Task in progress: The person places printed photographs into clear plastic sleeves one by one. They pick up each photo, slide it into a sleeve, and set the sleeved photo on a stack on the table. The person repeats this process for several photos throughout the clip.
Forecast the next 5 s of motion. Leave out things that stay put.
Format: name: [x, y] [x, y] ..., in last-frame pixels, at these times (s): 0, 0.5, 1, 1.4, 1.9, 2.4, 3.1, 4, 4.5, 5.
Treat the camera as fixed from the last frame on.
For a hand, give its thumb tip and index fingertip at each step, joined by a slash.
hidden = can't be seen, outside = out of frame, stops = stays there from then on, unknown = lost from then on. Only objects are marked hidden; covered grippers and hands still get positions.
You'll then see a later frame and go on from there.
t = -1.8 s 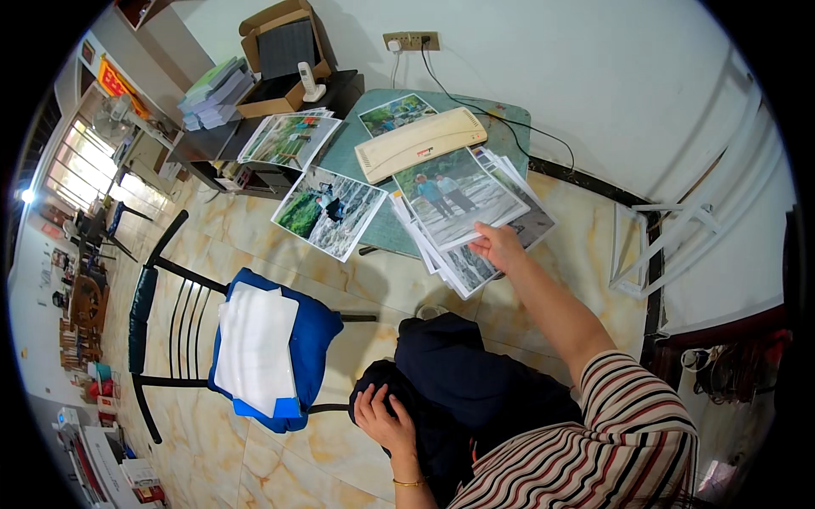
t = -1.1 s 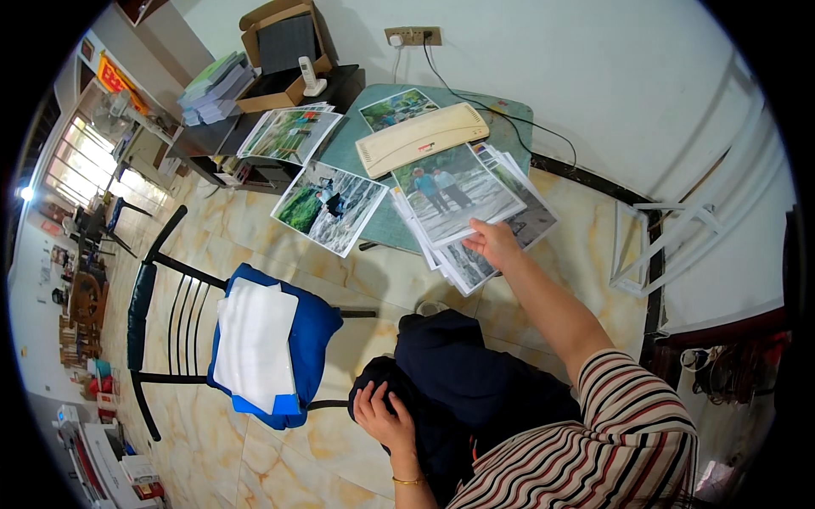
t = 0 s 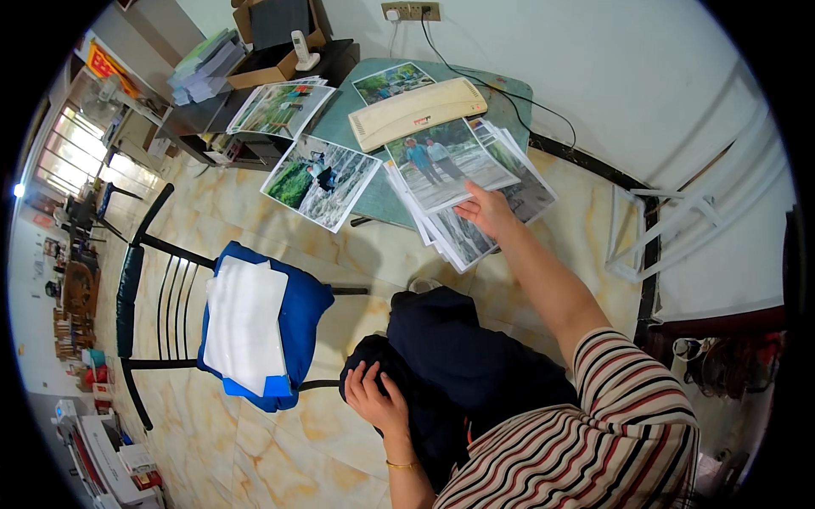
sleeved photo of two people standing: [448, 163] [448, 169] [431, 171] stops
clear plastic laminating sleeve: [246, 322] [246, 322] [246, 322] [246, 322] [243, 322] [247, 321] [190, 345] [411, 374] [406, 382] [406, 382]
left hand: [382, 375]/[377, 367] [381, 376]/[375, 367] [383, 376]/[377, 367] [326, 372]/[317, 363] [285, 313]/[269, 301] [280, 314]/[276, 311] [180, 422]/[184, 411] [472, 383]/[467, 371] [470, 348]/[465, 340] [469, 349]/[468, 344]
right hand: [467, 184]/[464, 187] [474, 203]/[470, 206] [474, 230]/[469, 230] [425, 271]/[420, 271] [389, 356]/[385, 352] [384, 360]/[379, 358] [374, 371]/[367, 355] [474, 340]/[465, 317] [477, 355]/[461, 325] [478, 358]/[461, 328]

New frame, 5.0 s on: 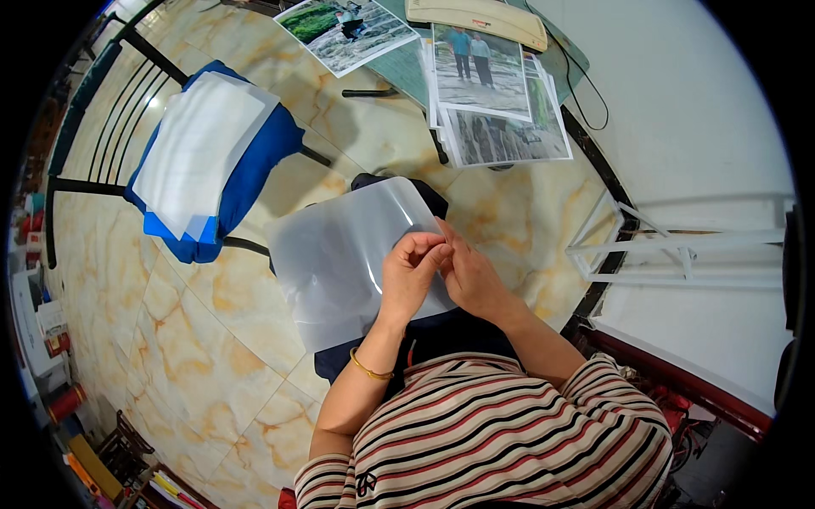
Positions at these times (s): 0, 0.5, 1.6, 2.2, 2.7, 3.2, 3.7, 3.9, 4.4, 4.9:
clear plastic laminating sleeve: [358, 261] [366, 260] [365, 258] [363, 259] [363, 259] [363, 259] [363, 259] [360, 257] [358, 257] [325, 289]
photo of a person seated on rocks: [345, 29] [345, 29] [345, 29] [345, 29] [332, 15] [380, 121] [458, 163] [476, 188] [462, 208] [433, 231]
left hand: [443, 248]/[443, 243] [433, 248]/[435, 247] [224, 321]/[229, 321] [248, 311]/[243, 307] [236, 298]/[232, 288] [318, 210]/[324, 185] [421, 305]/[378, 257] [296, 340]/[278, 340] [243, 342]/[242, 332] [264, 358]/[224, 318]
right hand: [447, 263]/[443, 222] [443, 264]/[443, 233] [516, 209]/[508, 214] [397, 109]/[396, 89] [361, 31]/[361, 27] [535, 236]/[554, 192] [477, 222]/[479, 198] [497, 233]/[495, 214] [473, 258]/[479, 233] [450, 288]/[449, 262]

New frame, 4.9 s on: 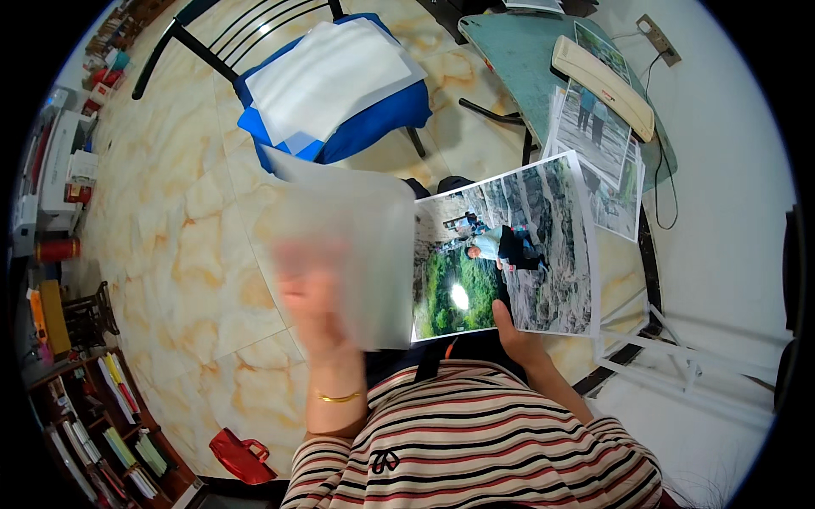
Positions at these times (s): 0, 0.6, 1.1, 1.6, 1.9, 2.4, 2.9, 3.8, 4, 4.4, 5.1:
clear plastic laminating sleeve: [395, 255] [476, 260] [441, 262] stops
photo of a person seated on rocks: [499, 252] [476, 260] [442, 261] [436, 254] stops
left hand: [332, 282]/[308, 228] [368, 273]/[361, 263] [350, 276]/[347, 269] [349, 274]/[346, 270] [342, 265]/[345, 274] [338, 264]/[343, 273] [341, 264]/[344, 273] [342, 265]/[345, 274] [343, 265]/[345, 274] [344, 265]/[346, 274] [388, 275]/[328, 240]
right hand: [493, 307]/[502, 285] [479, 315]/[492, 277] [514, 289]/[518, 269] [513, 265]/[509, 249] [505, 249]/[508, 247] stops

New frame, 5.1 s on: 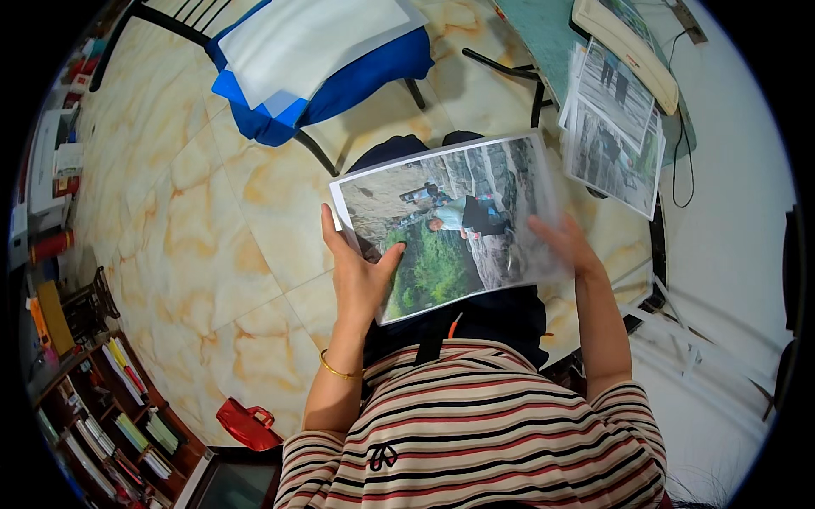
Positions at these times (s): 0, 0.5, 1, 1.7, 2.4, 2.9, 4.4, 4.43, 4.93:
clear plastic laminating sleeve: [452, 224] [448, 223] [448, 223] [424, 217] [436, 218] [436, 209] stops
photo of a person seated on rocks: [452, 224] [448, 223] [448, 223] [424, 217] [436, 218] [436, 209] stops
left hand: [397, 246]/[328, 208] [353, 228]/[346, 213] [369, 250]/[365, 236] [409, 278]/[404, 262] [352, 218]/[357, 213] [337, 175]/[345, 177] [320, 172]/[331, 176] [320, 170]/[331, 174] [322, 159]/[328, 162]
right hand: [532, 222]/[530, 219] [529, 220]/[526, 216] [535, 211]/[526, 204] [495, 278]/[493, 265] [529, 242]/[529, 242] [520, 222]/[525, 230] [509, 228]/[514, 234] stops

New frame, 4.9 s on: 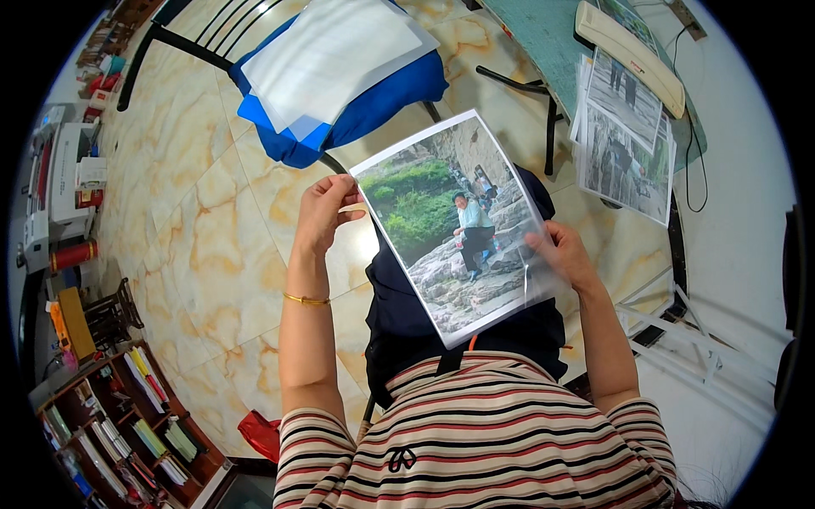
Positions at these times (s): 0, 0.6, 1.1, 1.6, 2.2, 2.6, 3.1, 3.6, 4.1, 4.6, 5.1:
left hand: [349, 178]/[355, 182] [346, 172]/[350, 180] [345, 172]/[349, 178] [344, 174]/[348, 181] [421, 280]/[425, 276] [415, 310]/[424, 305] [446, 322]/[454, 322] [452, 323]/[457, 324] [452, 323]/[456, 325] [450, 324]/[453, 327] [440, 324]/[442, 325]
right hand: [529, 238]/[532, 246] [528, 239]/[533, 247] [528, 239]/[532, 246] [529, 238]/[534, 248] [528, 243]/[532, 250] [530, 273]/[530, 270] [525, 284]/[527, 276] [520, 289]/[522, 276] [519, 288]/[520, 276] [526, 283]/[523, 280] [547, 270]/[535, 279]

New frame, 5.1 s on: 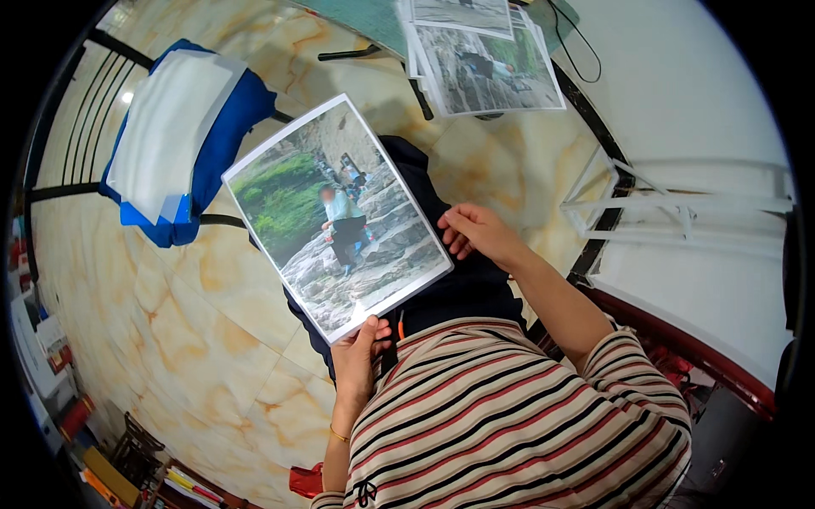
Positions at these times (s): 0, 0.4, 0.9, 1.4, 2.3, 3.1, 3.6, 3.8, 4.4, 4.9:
right hand: [449, 213]/[444, 227] [437, 230]/[434, 227] [444, 237]/[437, 222] [448, 238]/[436, 221] [435, 250]/[433, 223] [420, 254]/[420, 238] [417, 249]/[418, 241] [418, 250]/[419, 242] [418, 251]/[420, 243] [427, 152]/[425, 152]

